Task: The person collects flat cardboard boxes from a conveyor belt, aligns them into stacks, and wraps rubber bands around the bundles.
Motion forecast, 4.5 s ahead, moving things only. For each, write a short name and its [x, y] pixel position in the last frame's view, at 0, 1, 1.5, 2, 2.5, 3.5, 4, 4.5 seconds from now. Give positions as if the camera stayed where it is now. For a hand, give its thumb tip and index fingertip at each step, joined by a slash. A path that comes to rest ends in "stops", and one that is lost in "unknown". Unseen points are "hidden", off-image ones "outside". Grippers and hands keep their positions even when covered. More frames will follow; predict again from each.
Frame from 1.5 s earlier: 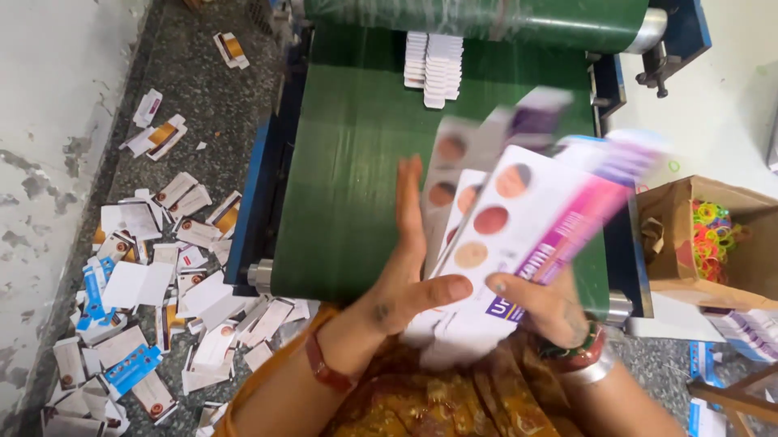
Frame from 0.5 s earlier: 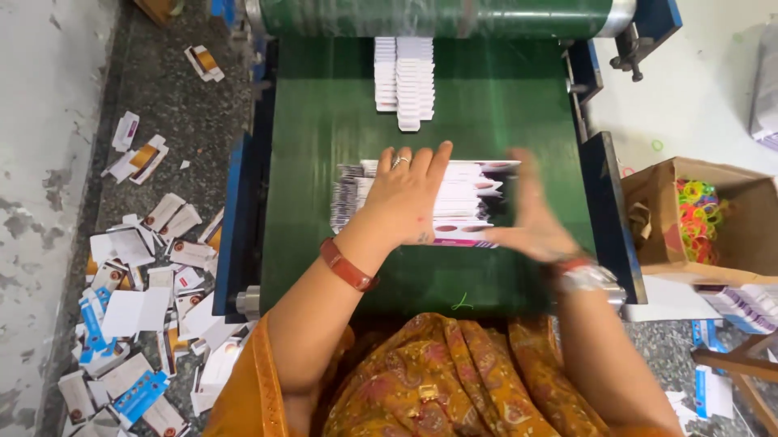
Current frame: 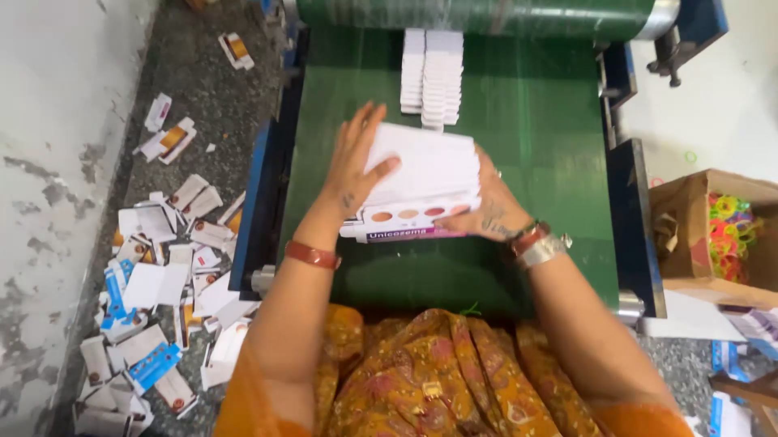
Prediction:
stack of flat white and purple cartons: [416, 182] [417, 210] [416, 222] [447, 248] [456, 232] [440, 221] [444, 223] [643, 203]
left hand: [390, 149]/[370, 93] [408, 243]/[421, 172] [407, 245]/[409, 191] [418, 273]/[452, 254] [442, 282]/[406, 210] [444, 259]/[453, 182] [387, 223]/[383, 153] [393, 160]/[373, 136]
right hand: [443, 231]/[460, 151] [439, 270]/[448, 187] [527, 211]/[510, 184] [483, 220]/[460, 218] [567, 313]/[516, 200] [526, 269]/[538, 194] [469, 259]/[512, 167] [689, 239]/[724, 209]

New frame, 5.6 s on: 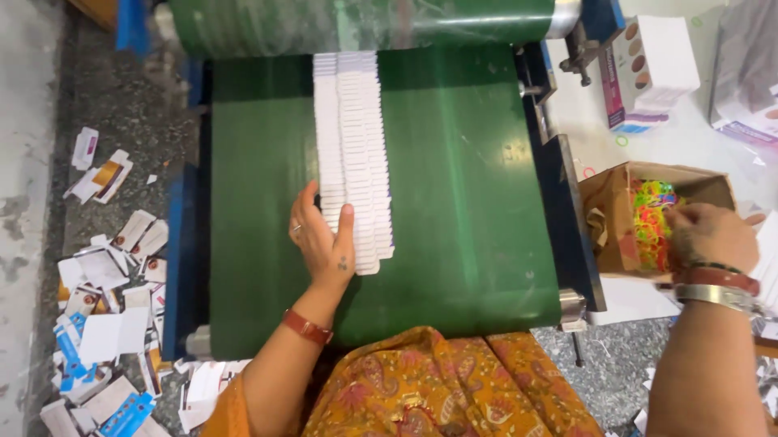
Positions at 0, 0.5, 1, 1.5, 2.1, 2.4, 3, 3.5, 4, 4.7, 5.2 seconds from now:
stack of flat white and purple cartons: [353, 158] [353, 158] [353, 158] [350, 189] [347, 150] [340, 146] [344, 160] [344, 171] [345, 179] [339, 183] [340, 138]
red rubber band: hidden [407, 306] [406, 329] hidden hidden hidden hidden hidden hidden hidden hidden
left hand: [350, 211]/[311, 186] [410, 317]/[409, 292] [395, 334]/[386, 304] [337, 239]/[346, 218] [341, 178]/[314, 147] [337, 180]/[313, 151] [339, 191]/[316, 164] [340, 202]/[315, 176] [341, 216]/[318, 188] [340, 228]/[317, 201] [300, 97]/[346, 95]
right hand: [666, 216]/[674, 217] [419, 306]/[410, 300] [453, 350]/[419, 341] [397, 234]/[380, 232] [389, 169]/[389, 156] [383, 171]/[385, 159] [383, 183]/[386, 166] [384, 194]/[387, 178] [387, 207]/[389, 189] [388, 220]/[386, 203] [395, 85]/[348, 88]

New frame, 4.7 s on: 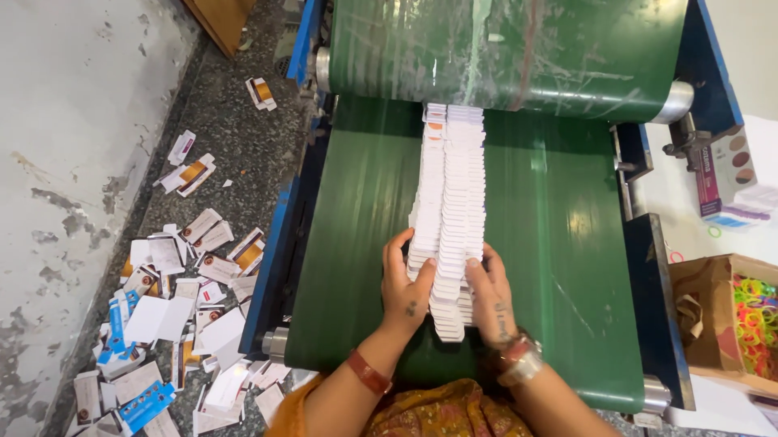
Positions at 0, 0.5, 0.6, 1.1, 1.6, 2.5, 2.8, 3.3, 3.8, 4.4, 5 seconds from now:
stack of flat white and purple cartons: [450, 218] [455, 183] [458, 183] [461, 219] [475, 330] [474, 259] [468, 250] [448, 254] [428, 242] [465, 342] [515, 325]
red rubber band: hidden hidden hidden hidden hidden hidden hidden [512, 199] [527, 253] [541, 308] [541, 338]
left hand: [429, 260]/[411, 231] [417, 137]/[452, 141] [423, 121]/[465, 134] [446, 141]/[431, 155] [459, 312]/[446, 266] [460, 273]/[497, 198] [464, 285]/[482, 193] [456, 286]/[472, 196] [421, 266]/[405, 212] [430, 364]/[463, 338] [493, 390]/[455, 298]
right hand: [474, 261]/[471, 244] [510, 140]/[459, 136] [513, 136]/[466, 133] [486, 150]/[465, 155] [496, 330]/[473, 293] [565, 296]/[600, 243] [562, 243]/[588, 197] [456, 233]/[492, 183] [620, 269]/[602, 255] [598, 318]/[580, 317] outside/[497, 399]

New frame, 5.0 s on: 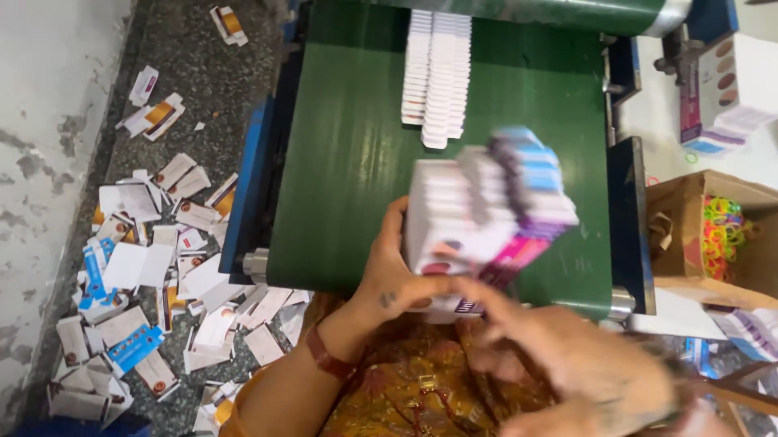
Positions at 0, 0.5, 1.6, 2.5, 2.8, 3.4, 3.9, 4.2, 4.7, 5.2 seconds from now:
stack of flat white and purple cartons: [484, 221] [423, 200] [438, 223] [438, 223] [442, 235] [528, 275] outside [680, 83] [688, 87] [688, 87]
red rubber band: [511, 245] [507, 268] hidden hidden hidden hidden hidden hidden hidden hidden
left hand: [462, 283]/[428, 203] [393, 232]/[411, 194] [346, 225]/[310, 148] [317, 204]/[315, 125] [332, 234]/[313, 147] [514, 222]/[500, 148] [566, 252]/[567, 199] [569, 253]/[567, 203] [566, 269]/[565, 219] [545, 282]/[552, 251]
right hand: [498, 436]/[463, 277] [507, 305]/[504, 289] [513, 274]/[585, 164] [491, 279]/[548, 160] [481, 278]/[543, 164] [559, 322]/[583, 243] outside [720, 71]/outside [705, 220]/[715, 219] [715, 218]/[711, 218]

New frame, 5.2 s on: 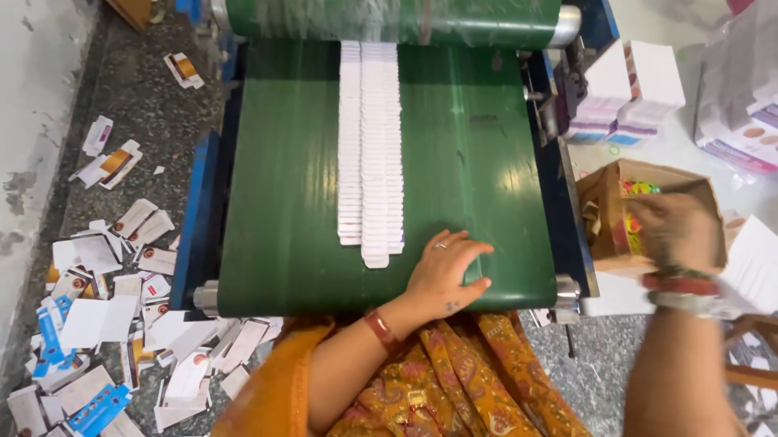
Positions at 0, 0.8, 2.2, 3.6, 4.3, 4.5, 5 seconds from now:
stack of flat white and purple cartons: [370, 151] [370, 151] [370, 161] [387, 232] [375, 196] [408, 189] [357, 173]
left hand: [486, 285]/[489, 253] [343, 303]/[339, 300] [355, 175]/[346, 164] [367, 202]/[361, 182] [363, 241]/[328, 172] [373, 223]/[336, 132] [362, 206]/[366, 122]
right hand: [630, 204]/[628, 204] [458, 372]/[471, 375] [395, 173]/[375, 165] [402, 215]/[393, 200] [384, 209]/[362, 203] [434, 200]/[411, 200] [441, 187]/[449, 124]

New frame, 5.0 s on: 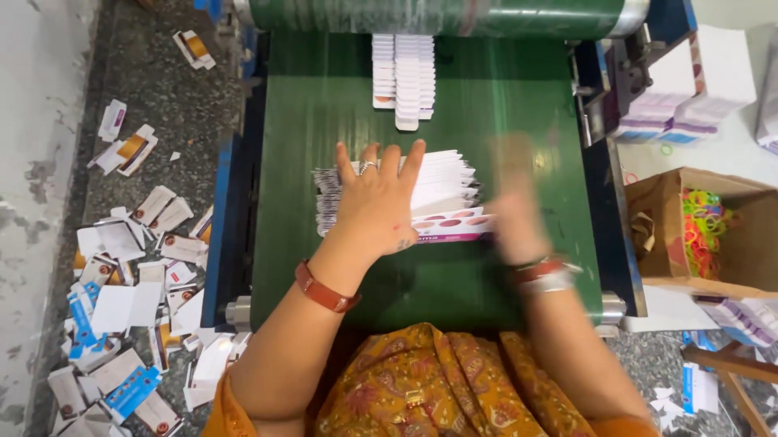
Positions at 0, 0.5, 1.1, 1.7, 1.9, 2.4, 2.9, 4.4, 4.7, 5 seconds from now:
stack of flat white and purple cartons: [401, 198] [387, 210] [392, 224] [473, 291] [453, 290] [479, 307] [365, 256] [424, 269] [438, 286] [634, 236]
left hand: [405, 234]/[415, 143] [400, 240]/[404, 151] [386, 251]/[396, 172] [455, 347]/[494, 322] [428, 338]/[463, 318] [448, 368]/[408, 272] [351, 304]/[366, 251] [323, 262]/[331, 188] [343, 263]/[362, 189] [353, 174]/[336, 151]
right hand: [487, 208]/[503, 140] [419, 219]/[431, 153] [486, 185]/[466, 149] [551, 237]/[470, 244] [503, 265]/[497, 289] outside/[571, 295] [464, 403]/[458, 365] [472, 280]/[478, 188] [463, 317]/[464, 249] [679, 261]/[698, 228]

